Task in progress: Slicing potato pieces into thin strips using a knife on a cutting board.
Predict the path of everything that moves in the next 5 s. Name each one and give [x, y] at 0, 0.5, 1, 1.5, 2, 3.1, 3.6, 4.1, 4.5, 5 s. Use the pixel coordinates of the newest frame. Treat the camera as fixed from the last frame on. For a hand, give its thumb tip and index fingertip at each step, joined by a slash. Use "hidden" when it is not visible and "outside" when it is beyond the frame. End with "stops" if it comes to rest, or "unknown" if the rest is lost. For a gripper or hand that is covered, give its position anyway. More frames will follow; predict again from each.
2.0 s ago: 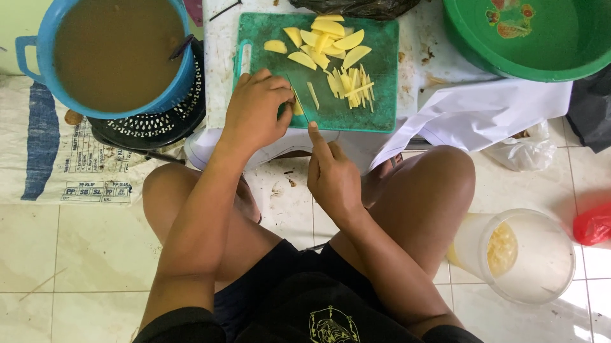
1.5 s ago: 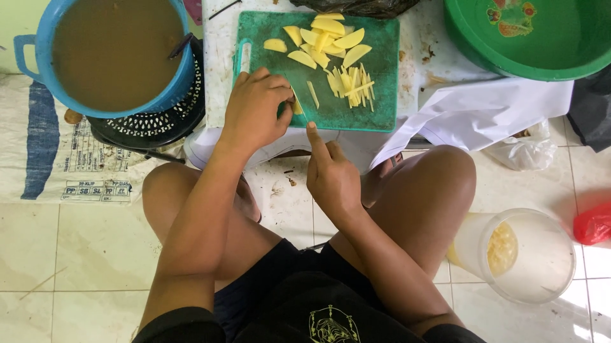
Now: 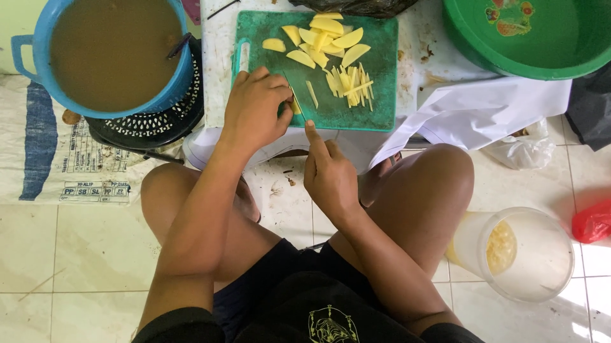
kitchen knife with black handle: [305, 118] [305, 113] [316, 111] [304, 116] [303, 113] [305, 116] [302, 112] [317, 108] [303, 116] [303, 115]
right hand: [317, 150]/[309, 119] [315, 146]/[308, 115] [323, 142]/[317, 114] [316, 148]/[306, 118] [313, 143]/[305, 113] [315, 147]/[305, 118] [313, 143]/[304, 114] [322, 137]/[317, 109] [314, 147]/[306, 117] [313, 146]/[304, 116]

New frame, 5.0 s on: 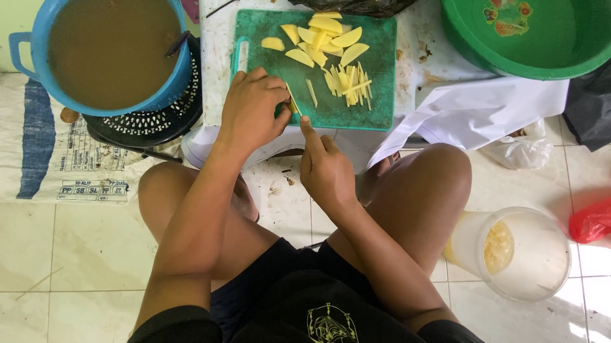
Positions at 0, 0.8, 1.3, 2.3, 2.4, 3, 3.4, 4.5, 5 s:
kitchen knife with black handle: [302, 115] [317, 106] [336, 102] [352, 103] [352, 102] [360, 117] [380, 116] [332, 122] [301, 118]
stack of potato slices: [291, 105] [293, 104] [314, 102] hidden hidden hidden hidden [291, 104] [291, 105]
bunch of thin potato strips: hidden hidden [326, 80] [345, 91] [345, 92] [344, 87] [340, 81] stops
left hand: [285, 104]/[287, 102] [286, 103]/[287, 104] [307, 104]/[320, 87] [335, 111]/[344, 87] [334, 115]/[344, 87] [336, 117]/[346, 69] [337, 115]/[346, 75] [283, 105]/[286, 103] [285, 104]/[286, 105]
right hand: [312, 146]/[303, 117] [326, 135]/[317, 110] [342, 130]/[330, 109] [356, 136]/[348, 110] [354, 138]/[348, 111] [367, 149]/[357, 125] [385, 148]/[377, 126] [343, 152]/[342, 122] [315, 149]/[303, 119]

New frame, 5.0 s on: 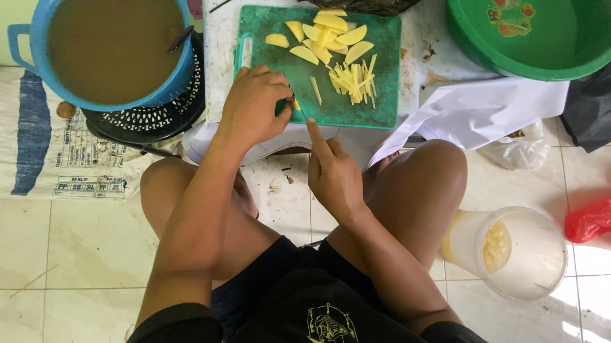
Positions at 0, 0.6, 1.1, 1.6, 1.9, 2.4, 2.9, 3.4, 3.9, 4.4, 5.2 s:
right hand: [320, 148]/[309, 118] [318, 151]/[308, 118] [316, 143]/[307, 111] [320, 149]/[311, 118] [317, 151]/[308, 118] [314, 145]/[305, 112] [318, 142]/[312, 112] [312, 150]/[304, 117] [309, 141]/[303, 108] [315, 142]/[310, 110] [307, 142]/[301, 108]

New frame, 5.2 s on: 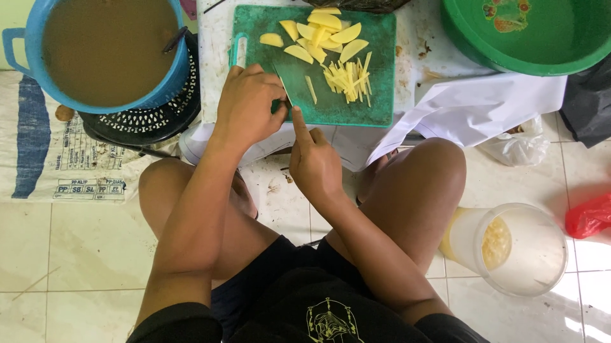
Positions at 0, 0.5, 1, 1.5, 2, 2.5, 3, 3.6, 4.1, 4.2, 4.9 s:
kitchen knife with black handle: [293, 108] [302, 109] [294, 111] [296, 105] [296, 113] [292, 110] [307, 102] [295, 112] [301, 108] [303, 108] [294, 113]
left hand: [285, 104]/[285, 102] [285, 102]/[284, 103] [284, 105]/[283, 102] [283, 103]/[283, 102] [281, 104]/[282, 102] [280, 103]/[282, 101] [278, 104]/[277, 102] [274, 104]/[273, 101] [278, 104]/[282, 96] [275, 103]/[286, 93] [264, 103]/[273, 99]
right hand: [303, 140]/[297, 106] [311, 138]/[306, 106] [304, 146]/[296, 112] [305, 136]/[299, 102] [306, 145]/[299, 112] [301, 147]/[296, 112] [312, 136]/[311, 103] [303, 145]/[300, 113] [308, 141]/[306, 112] [310, 140]/[308, 110] [305, 146]/[299, 114]

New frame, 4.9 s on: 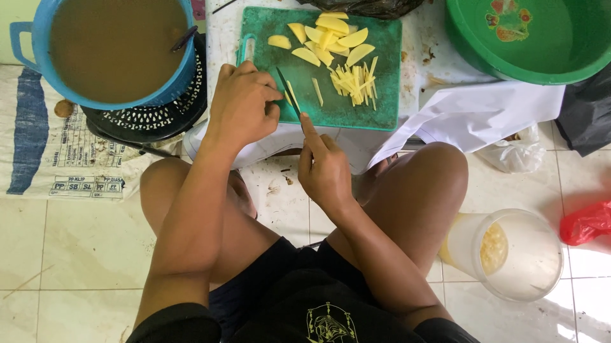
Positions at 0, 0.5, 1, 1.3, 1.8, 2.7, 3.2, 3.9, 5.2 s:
kitchen knife with black handle: [300, 114] [300, 116] [305, 113] [299, 115] [298, 115] [296, 113] [313, 113] [352, 107] [365, 111]
left hand: [270, 103]/[278, 100] [271, 104]/[281, 100] [271, 104]/[282, 99] [269, 103]/[278, 100] [270, 103]/[278, 102] [267, 102]/[278, 101] [269, 103]/[279, 102] [310, 108]/[331, 98] [351, 115]/[374, 86]
right hand: [309, 147]/[305, 115] [310, 148]/[304, 115] [313, 144]/[310, 114] [310, 147]/[304, 116] [309, 149]/[302, 116] [307, 147]/[300, 115] [322, 143]/[315, 113] [358, 134]/[353, 108] [371, 139]/[372, 112]

